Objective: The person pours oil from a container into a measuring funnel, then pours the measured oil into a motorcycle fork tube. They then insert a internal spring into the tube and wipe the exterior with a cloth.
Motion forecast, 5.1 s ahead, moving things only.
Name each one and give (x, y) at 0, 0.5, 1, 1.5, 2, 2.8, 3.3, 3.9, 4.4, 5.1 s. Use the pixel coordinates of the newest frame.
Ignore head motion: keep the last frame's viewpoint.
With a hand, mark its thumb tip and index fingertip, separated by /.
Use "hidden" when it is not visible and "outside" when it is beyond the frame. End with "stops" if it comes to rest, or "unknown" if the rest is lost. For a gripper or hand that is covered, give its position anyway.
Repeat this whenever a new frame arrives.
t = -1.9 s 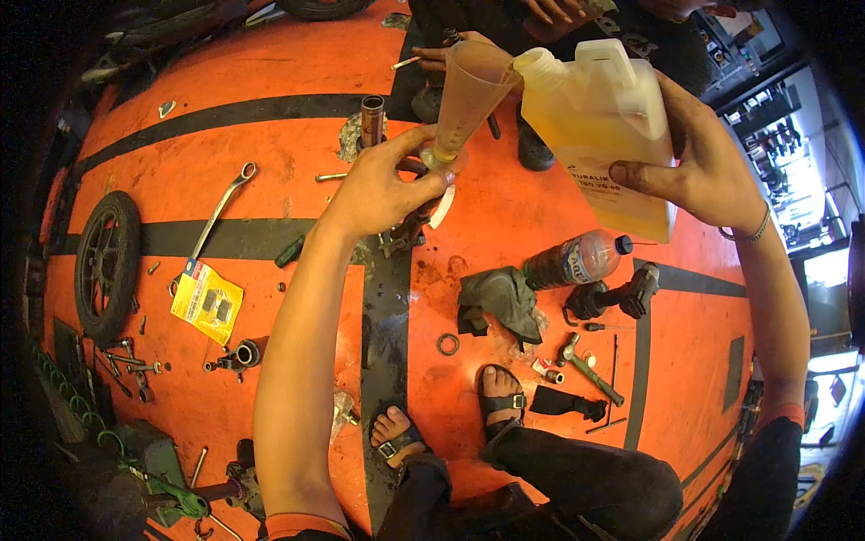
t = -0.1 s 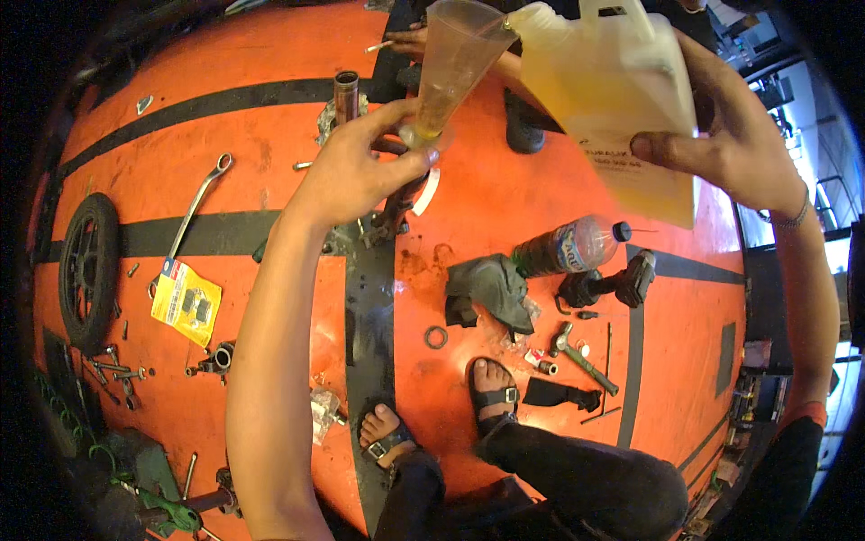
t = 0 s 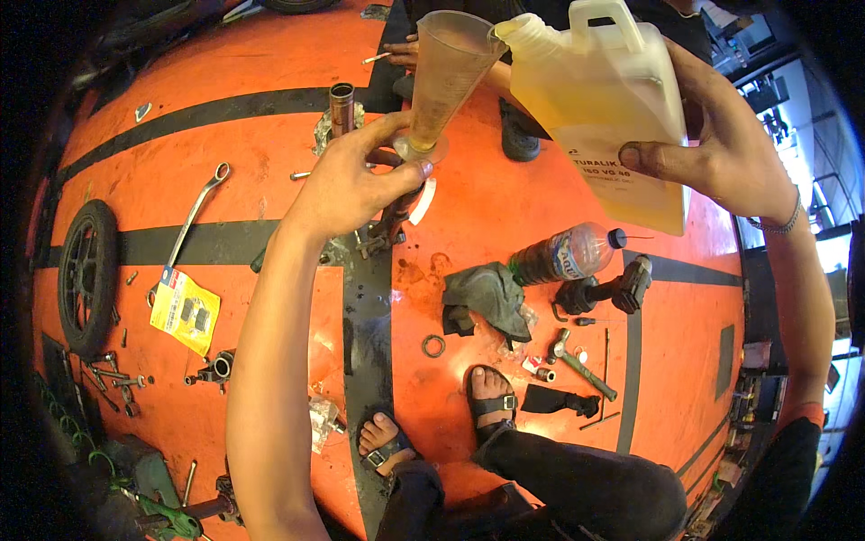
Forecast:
translucent plastic oil jug: (604, 119) (600, 122) (598, 125) (594, 134) (527, 267) (418, 410) (440, 405) stops
clear conical measuring cup: (443, 81) (443, 79) (445, 79) (450, 79) (439, 82) (418, 102) stops
right hand: (634, 156)/(624, 41) (631, 159)/(620, 51) (627, 164)/(619, 53) (612, 174)/(609, 76) (516, 317)/(539, 251) (435, 432)/(419, 387) (456, 425)/(441, 383) stops

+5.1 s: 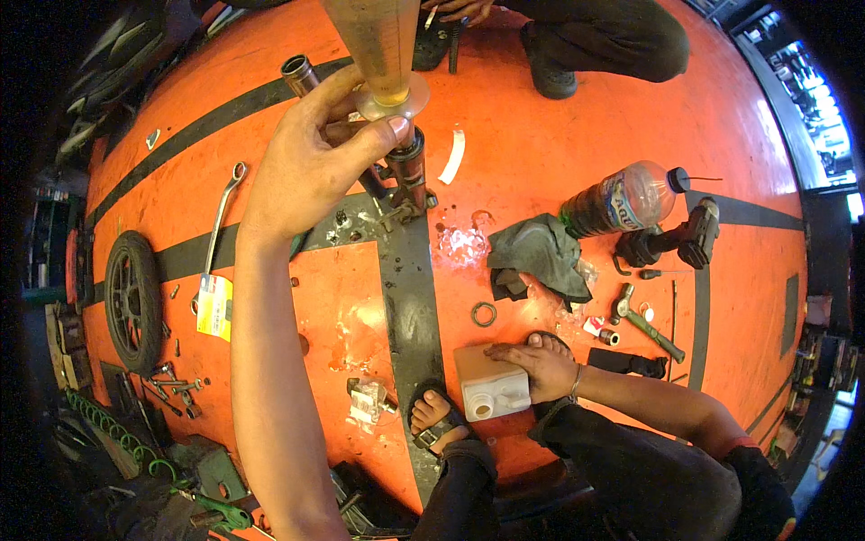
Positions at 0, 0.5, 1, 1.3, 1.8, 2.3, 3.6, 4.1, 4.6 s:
right hand: (511, 400)/(493, 354) (515, 401)/(494, 352) (519, 392)/(490, 350) (519, 390)/(491, 352) (518, 392)/(491, 355) (518, 394)/(491, 356) (520, 392)/(490, 356) (519, 398)/(490, 353) (543, 367)/(511, 315)

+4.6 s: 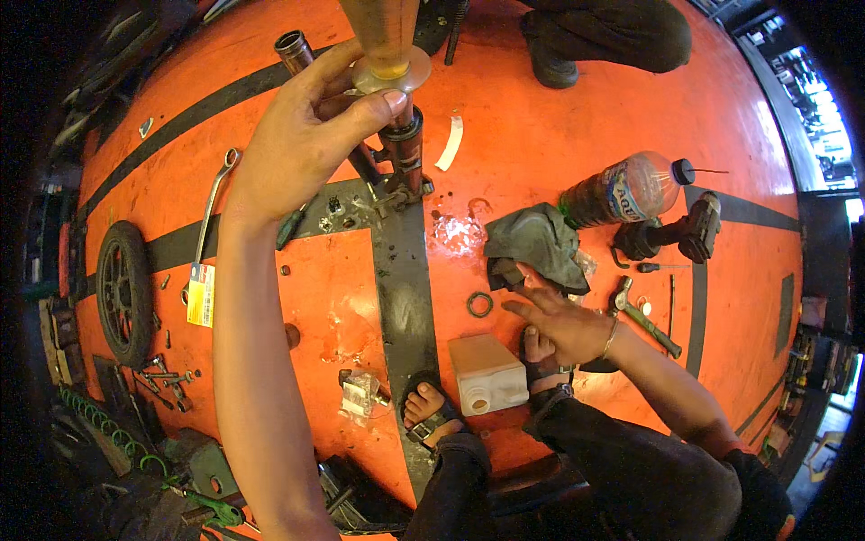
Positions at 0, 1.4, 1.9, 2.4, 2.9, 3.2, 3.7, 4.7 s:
left hand: (397, 98)/(393, 48) (398, 209)/(258, 82) (397, 323)/(365, 287) (437, 353)/(415, 321) (438, 364)/(419, 331) (445, 366)/(428, 334) (443, 364)/(432, 341) (442, 367)/(432, 344)

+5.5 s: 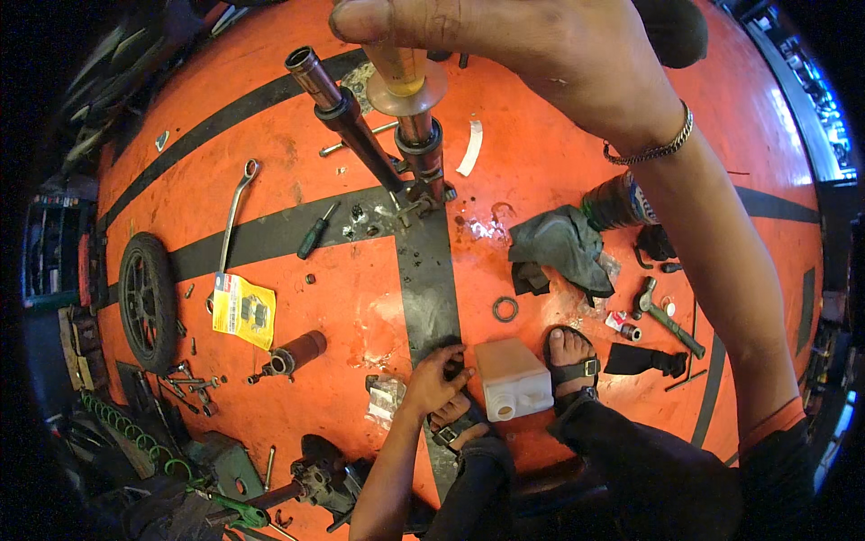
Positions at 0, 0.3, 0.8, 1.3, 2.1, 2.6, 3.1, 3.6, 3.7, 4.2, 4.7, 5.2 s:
clear conical measuring cup: (399, 60) (393, 25) (508, 27) (481, 67) (480, 52) (480, 47) (477, 45) (473, 41) (471, 40) (468, 39) (465, 34) (473, 30)
right hand: (339, 83)/outside outside (511, 50)/outside (486, 106)/(468, 19) (490, 91)/(454, 7) (490, 87)/(444, 5) (490, 79)/(437, 3) (491, 85)/outside (493, 86)/outside (495, 89)/outside (500, 80)/outside (494, 73)/outside

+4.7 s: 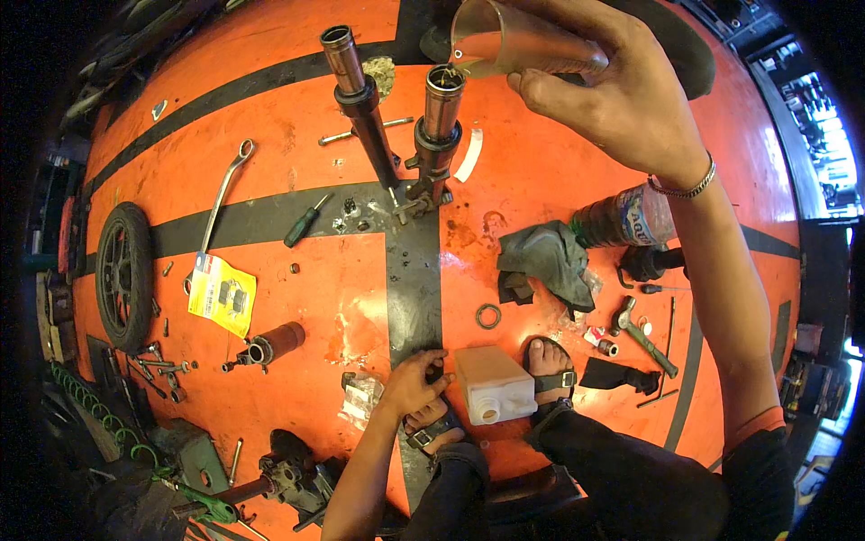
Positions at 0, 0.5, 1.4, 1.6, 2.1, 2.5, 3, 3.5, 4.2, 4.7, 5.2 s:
clear conical measuring cup: (522, 43) (524, 40) (517, 41) (514, 43) (518, 40) (511, 40) (504, 40) (485, 38) (493, 33) (489, 35) (483, 36)
left hand: (452, 379)/(444, 353) (451, 378)/(444, 350) (451, 378)/(443, 351) (451, 378)/(443, 350) (453, 377)/(446, 350) (452, 378)/(444, 351) (454, 376)/(445, 351) (456, 375)/(447, 349) (456, 377)/(449, 361) (460, 389)/(454, 377) (458, 391)/(451, 382)
right hand: (546, 91)/outside (537, 84)/outside (530, 83)/outside (529, 86)/outside (537, 79)/outside (536, 87)/outside (529, 78)/outside (527, 80)/(428, 4) (536, 62)/(431, 11) (536, 66)/(423, 14) (527, 58)/(416, 20)

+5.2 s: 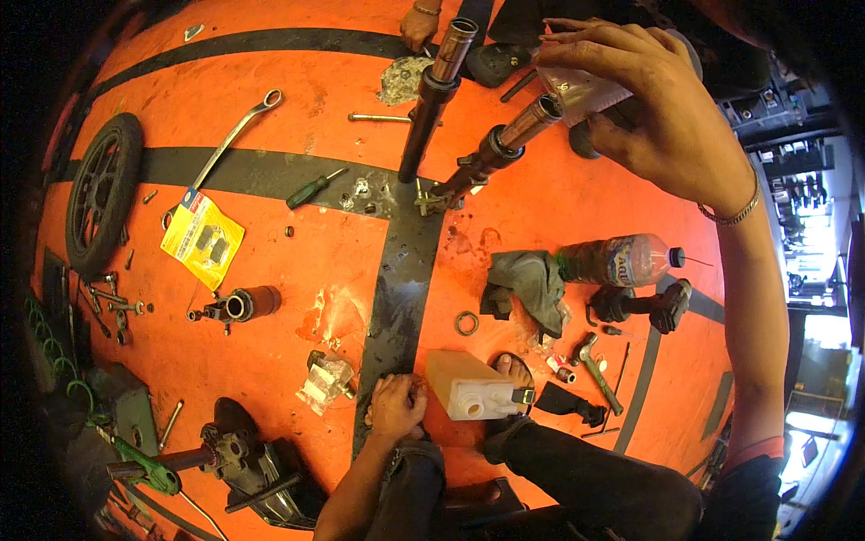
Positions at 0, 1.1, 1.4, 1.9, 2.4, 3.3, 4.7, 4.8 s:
right hand: (608, 116)/(549, 55) (619, 115)/(547, 57) (599, 131)/(546, 60) (596, 137)/(543, 60) (591, 139)/(543, 63) (597, 117)/(533, 60) stops

